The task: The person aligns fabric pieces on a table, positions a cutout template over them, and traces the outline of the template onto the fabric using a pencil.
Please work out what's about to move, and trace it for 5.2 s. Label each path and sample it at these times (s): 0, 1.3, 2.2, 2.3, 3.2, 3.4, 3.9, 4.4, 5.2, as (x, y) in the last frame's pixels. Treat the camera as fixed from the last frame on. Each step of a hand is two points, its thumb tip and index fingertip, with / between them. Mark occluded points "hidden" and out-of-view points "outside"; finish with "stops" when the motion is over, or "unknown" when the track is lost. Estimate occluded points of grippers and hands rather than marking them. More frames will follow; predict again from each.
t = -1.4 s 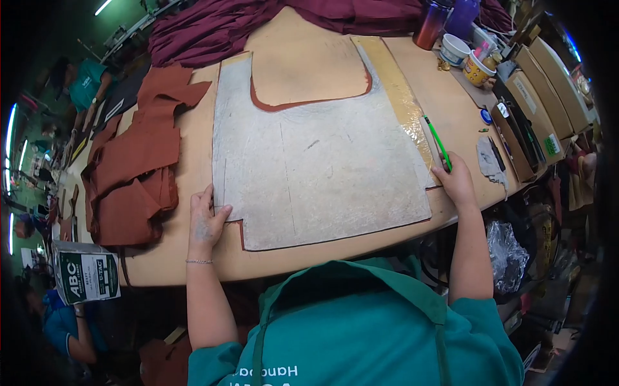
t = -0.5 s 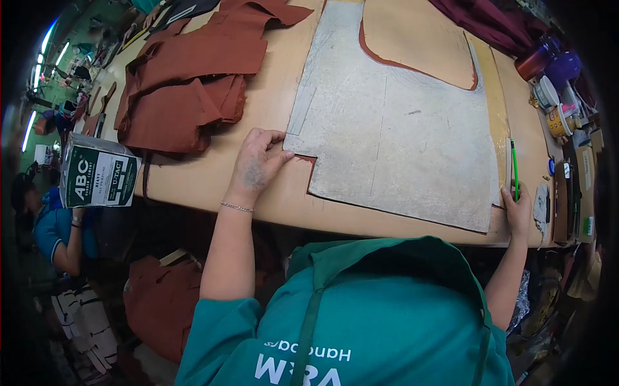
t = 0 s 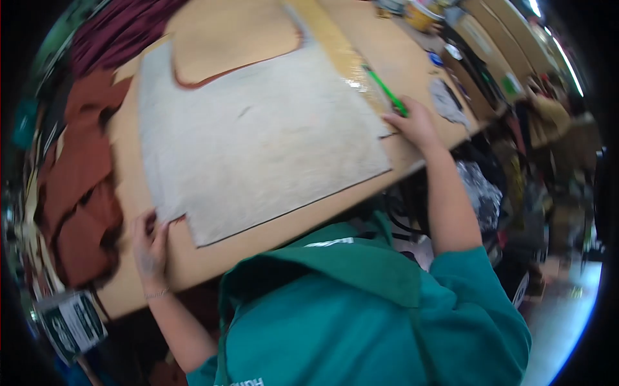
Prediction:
green pencil: (385, 91) (433, 86) (236, 134) (211, 156) (178, 197) (190, 190) (192, 188) (175, 164) (169, 181)
grey bag-shaped cutout template: (263, 135) (250, 130) stops
left hand: (165, 223)/(154, 212) (149, 211)/(134, 195) (153, 207)/(141, 182) (160, 206)/(142, 181) (167, 212)/(142, 177) unknown
right hand: (386, 116)/(396, 105) (426, 81)/(410, 84) (219, 169)/(220, 162) (194, 192)/(196, 186) (165, 223)/(165, 219) (177, 216)/(176, 212) (179, 217)/(178, 213) (172, 205)/(178, 196) (174, 231)/(180, 220)

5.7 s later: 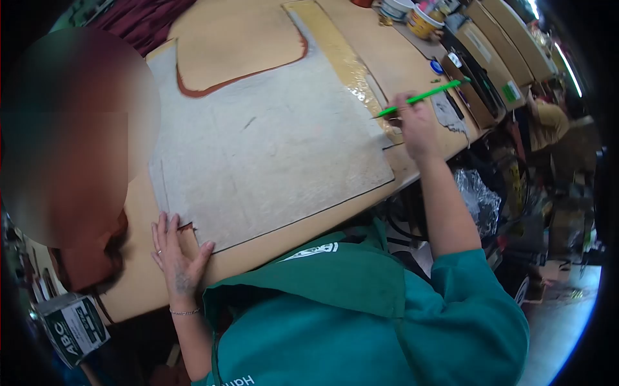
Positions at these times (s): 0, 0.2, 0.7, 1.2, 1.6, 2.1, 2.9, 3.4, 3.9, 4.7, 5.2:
green pencil: (421, 97) (451, 114) (296, 70) (191, 114) (189, 113) (188, 112) (190, 114) (195, 114) (195, 15) (169, 21) (168, 24)
left hand: (210, 245)/(174, 217) (252, 224)/(238, 189) (178, 139)/(173, 132) (149, 62)/(150, 61) (162, 44)/(165, 37) (170, 39)/(167, 39) (137, 65)/(137, 62) (147, 66)/(145, 62) (165, 57)/(161, 49) (163, 56)/(155, 54) (166, 54)/(156, 53)
right hand: (398, 94)/(393, 102) (434, 108)/(428, 113) (319, 83)/(320, 74) (213, 105)/(210, 100) (217, 104)/(215, 98) (215, 104)/(213, 98) (214, 105)/(207, 98) (213, 108)/(203, 99) (185, 29)/(188, 42) (161, 35)/(164, 33) (164, 35)/(164, 32)

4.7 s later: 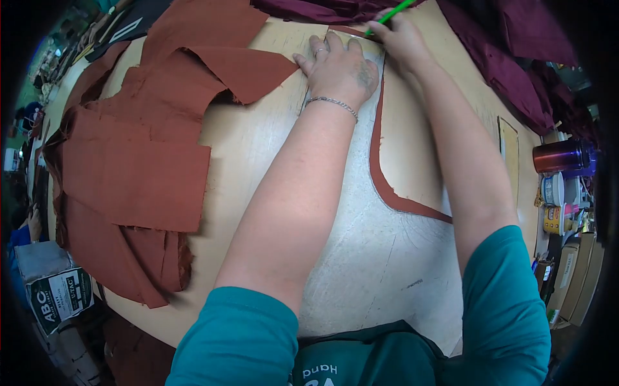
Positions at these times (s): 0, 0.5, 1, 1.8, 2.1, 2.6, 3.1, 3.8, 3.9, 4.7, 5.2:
green pencil: (392, 14) (391, 19) (466, 80) (540, 209) (519, 273) (502, 273) stops
left hand: (363, 62)/(348, 42) (368, 63)/(349, 42) (369, 61)/(353, 40) (336, 53)/(327, 43) (274, 262)/(253, 229) (278, 291)/(257, 266) (282, 286)/(259, 262) (283, 285)/(260, 258) (282, 283)/(260, 257) (284, 283)/(261, 262) (288, 286)/(263, 263)
right hand: (369, 21)/(371, 21) (374, 25)/(377, 23) (353, 18)/(359, 15) (514, 214)/(513, 205) (506, 291)/(509, 285) (491, 291)/(500, 283) stops

